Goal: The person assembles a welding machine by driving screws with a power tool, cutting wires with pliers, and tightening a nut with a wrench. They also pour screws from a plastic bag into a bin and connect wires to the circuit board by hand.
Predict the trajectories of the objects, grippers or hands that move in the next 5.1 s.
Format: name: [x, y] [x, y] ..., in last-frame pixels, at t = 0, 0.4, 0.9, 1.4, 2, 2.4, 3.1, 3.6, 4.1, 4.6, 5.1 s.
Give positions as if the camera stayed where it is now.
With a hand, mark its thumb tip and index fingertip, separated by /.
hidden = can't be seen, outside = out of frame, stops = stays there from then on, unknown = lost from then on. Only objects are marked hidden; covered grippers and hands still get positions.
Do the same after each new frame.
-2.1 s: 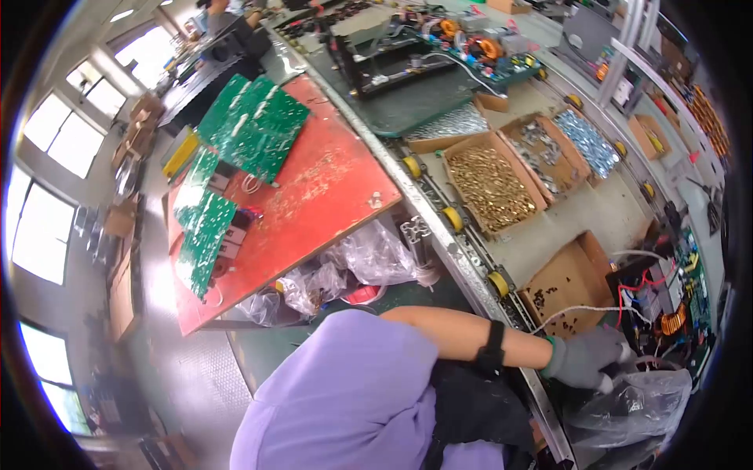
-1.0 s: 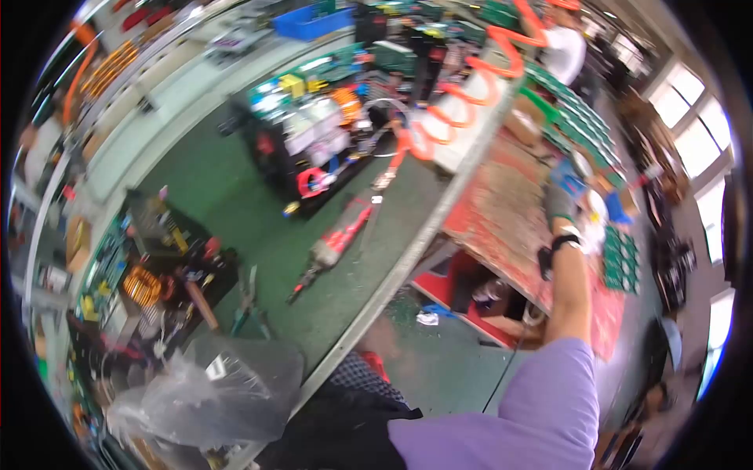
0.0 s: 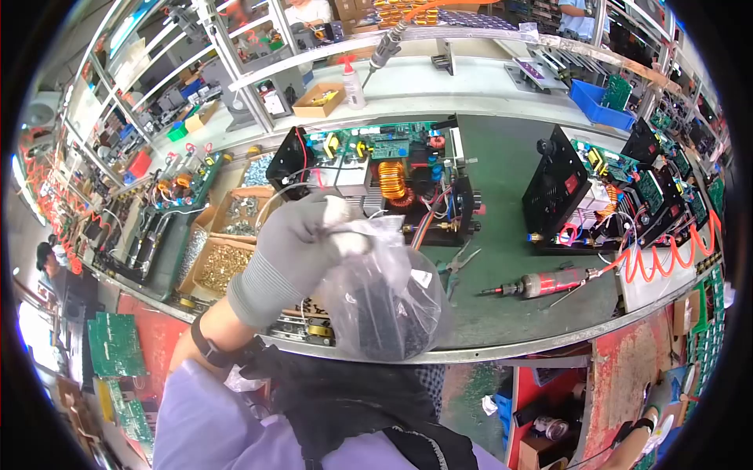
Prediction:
clear plastic bag of black screws: [382, 294] [380, 296] [382, 296] [391, 296] [387, 313] [396, 332] [366, 335] [381, 314] [390, 307] [373, 300] [355, 288]
left hand: [370, 254]/[366, 233] [364, 233]/[368, 220] [383, 238]/[380, 231] [425, 231]/[412, 211] [410, 254]/[397, 239] [388, 290]/[383, 251] [430, 266]/[414, 246] [416, 286]/[418, 226] [411, 266]/[411, 216] [394, 246]/[393, 195] [299, 248]/[319, 244]
right hand: [659, 383]/[661, 382] [661, 344]/[670, 328] [583, 249]/[580, 244] [658, 363]/[667, 349] [398, 369]/[392, 348] [400, 371]/[387, 359] [401, 324]/[398, 320] [411, 325]/[416, 304] [441, 328]/[439, 303] [398, 309]/[404, 279] [328, 287]/[338, 281]

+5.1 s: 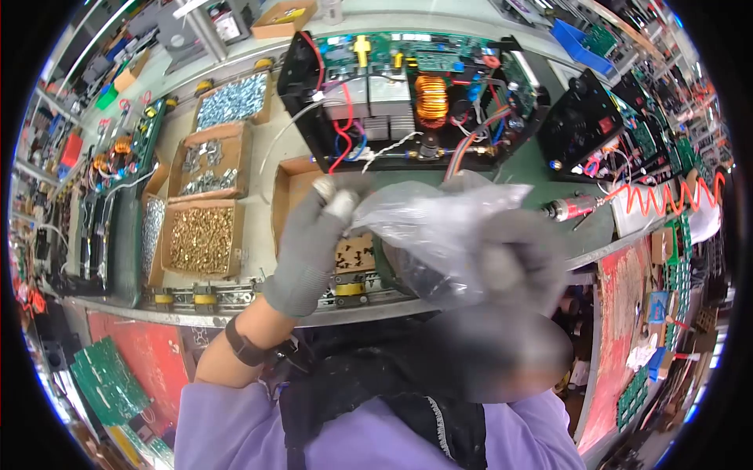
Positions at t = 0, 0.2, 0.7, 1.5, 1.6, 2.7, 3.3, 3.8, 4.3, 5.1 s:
clear plastic bag of black screws: [438, 235] [403, 201] [483, 155] [128, 281] [141, 283] [187, 282] [176, 262] [173, 250] [185, 233] [176, 235]
left hand: [348, 193]/[365, 183] [396, 224]/[400, 204] [439, 176]/[461, 179] [340, 211]/[388, 214] [319, 219]/[364, 222] [307, 276]/[331, 282] [301, 288]/[327, 288] [303, 282]/[328, 285] [302, 277]/[332, 262] [312, 278]/[325, 252]
right hand: [486, 250]/[486, 237] [550, 215]/[543, 208] [483, 283]/[505, 235] [416, 159]/[444, 109] [393, 140]/[378, 121] [318, 175]/[300, 176] [331, 220]/[323, 214] [328, 233]/[332, 208] [358, 245]/[365, 201] [367, 239]/[377, 225]

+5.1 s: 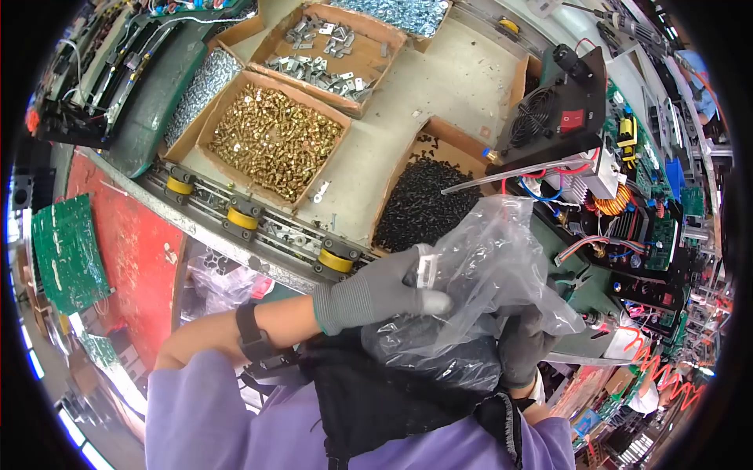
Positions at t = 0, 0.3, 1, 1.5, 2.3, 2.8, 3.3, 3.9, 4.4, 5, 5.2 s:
clear plastic bag of black screws: [471, 300] [471, 308] [465, 328] [604, 436] hidden [677, 392] stops
teal-handled pliers: [573, 280] [573, 280] [573, 280] [573, 280] [573, 280] [573, 280] [573, 280] [573, 280] [563, 312] [573, 399] [576, 396]
left hand: [449, 306]/[445, 260] [451, 299]/[456, 248] [515, 462]/[563, 408] [563, 387]/[580, 363] [541, 355]/[562, 347] [537, 351]/[558, 344] [547, 355]/[562, 347] [522, 364]/[542, 353] [456, 277]/[451, 272] [446, 219]/[436, 209] [432, 220]/[428, 204]
right hand: [530, 308]/[524, 282] [557, 362]/[544, 310] outside/[599, 454] [617, 466]/[624, 456] [654, 344]/[655, 344] [611, 335]/[617, 328] [620, 339]/[624, 335] [603, 353]/[610, 347] [563, 333]/[583, 313] [573, 405]/[577, 406] [586, 399]/[590, 406]

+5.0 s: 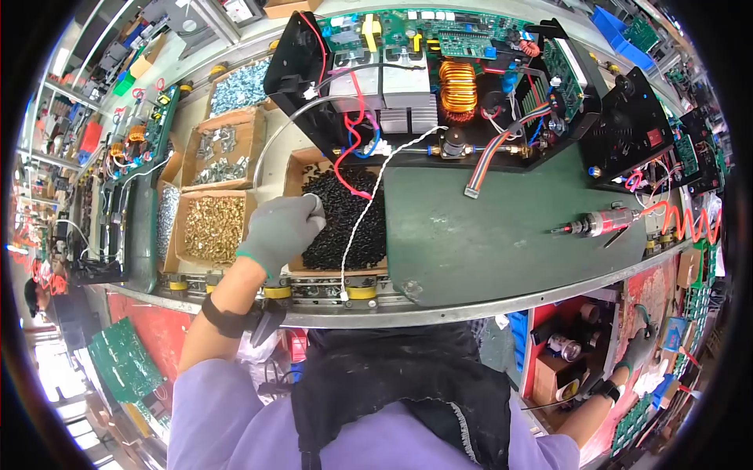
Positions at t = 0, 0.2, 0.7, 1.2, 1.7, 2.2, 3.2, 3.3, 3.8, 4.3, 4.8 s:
red pneumatic screwdriver: [605, 222] [605, 222] [605, 222] [605, 222] [605, 222] [605, 222] [568, 243] [555, 246] [563, 244] [524, 253] [524, 253]
open welding machine with ribbon cable: [435, 92] [435, 92] [435, 92] [435, 92] [435, 92] [435, 92] [435, 92] [435, 92] [421, 88] [377, 93] [371, 94]
open welding machine with coiled wires: [635, 135] [635, 135] [635, 135] [635, 135] [635, 135] [635, 135] [635, 135] [635, 135] [635, 135] [610, 140] [602, 140]
green conveyor pallet: [541, 194] [541, 194] [541, 194] [541, 194] [541, 194] [541, 194] [541, 194] [541, 194] [541, 194] [509, 163] [499, 160]
left hand: [320, 222]/[315, 219] [318, 228]/[314, 218] [318, 231]/[319, 224] [269, 212]/[319, 210] [323, 245]/[337, 210] [334, 239]/[337, 216] [430, 197]/[437, 184] [490, 172]/[498, 158] [510, 157]/[505, 141] [469, 163]/[462, 139] [454, 162]/[455, 134]
right hand: [647, 326]/[653, 324] [655, 312]/[665, 317] [543, 242]/[557, 221] [541, 237]/[550, 220] [542, 237]/[551, 218] [538, 237]/[549, 220] [549, 260]/[571, 223] [539, 265]/[561, 226] [606, 269]/[625, 241] [642, 202]/[644, 197] [632, 190]/[632, 189]

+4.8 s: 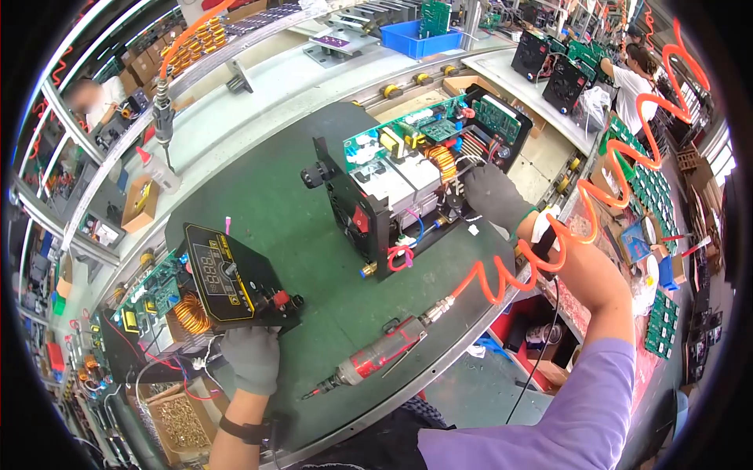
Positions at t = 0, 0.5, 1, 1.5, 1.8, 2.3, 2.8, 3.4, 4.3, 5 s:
red pneumatic screwdriver: [382, 350] [382, 350] [403, 332] [422, 307] [425, 305] [422, 368] [420, 380] [382, 406] [383, 401] [349, 352]
open welding machine with ribbon cable: [194, 308] [187, 314] [221, 285] stops
open welding machine with coiled wires: [418, 176] [421, 170] [432, 164] stops
green conveyor pallet: [324, 282] [333, 284] [401, 268] stops
left hand: [275, 322]/[258, 305] [275, 326]/[261, 321] [275, 376]/[259, 358] [191, 430]/[187, 418] [180, 429]/[177, 421] [160, 423]/[167, 410] [179, 419]/[183, 418] [213, 413]/[226, 407] [266, 371]/[286, 376] [177, 235]/[191, 224]
right hand: [477, 194]/[478, 193] [503, 210]/[495, 199] [388, 364]/[360, 345] [410, 351]/[390, 312] [418, 343]/[398, 312] [379, 417]/[392, 378] [385, 425]/[388, 397] [344, 448]/[341, 413] [347, 437]/[356, 408] [315, 360]/[315, 368]

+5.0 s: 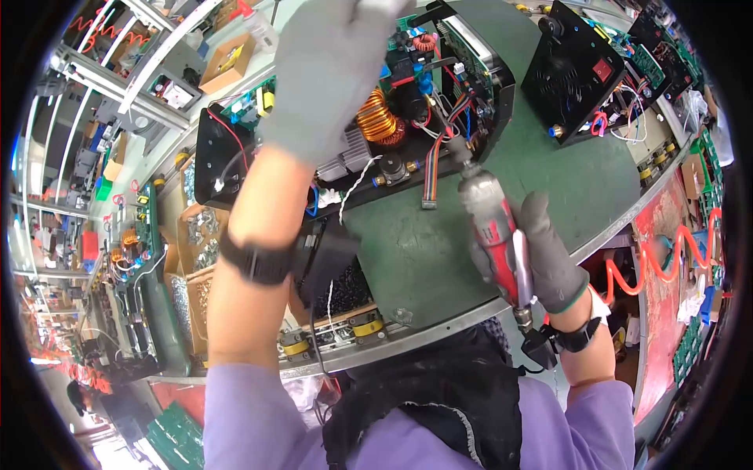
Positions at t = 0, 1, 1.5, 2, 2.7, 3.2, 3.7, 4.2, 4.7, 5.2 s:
red pneumatic screwdriver: [494, 229] [472, 196] [484, 188] [485, 185] [505, 281] [493, 272] [478, 228] [476, 212] [485, 200] [485, 197]
left hand: [401, 1]/[392, 14] outside outside [389, 28]/[402, 27] [425, 158]/[444, 178] [415, 158]/[436, 164] [387, 24]/[376, 26] [384, 5]/[367, 14] [404, 8]/[376, 21] [406, 10]/[378, 22]
right hand: [518, 204]/[479, 231] [459, 169]/[458, 175] [481, 134]/[463, 166] [466, 144]/[470, 165] [513, 305]/[487, 260] [495, 290]/[469, 261] [474, 185]/[462, 209] [459, 169]/[462, 192] [452, 189]/[486, 176] [454, 177]/[480, 180]

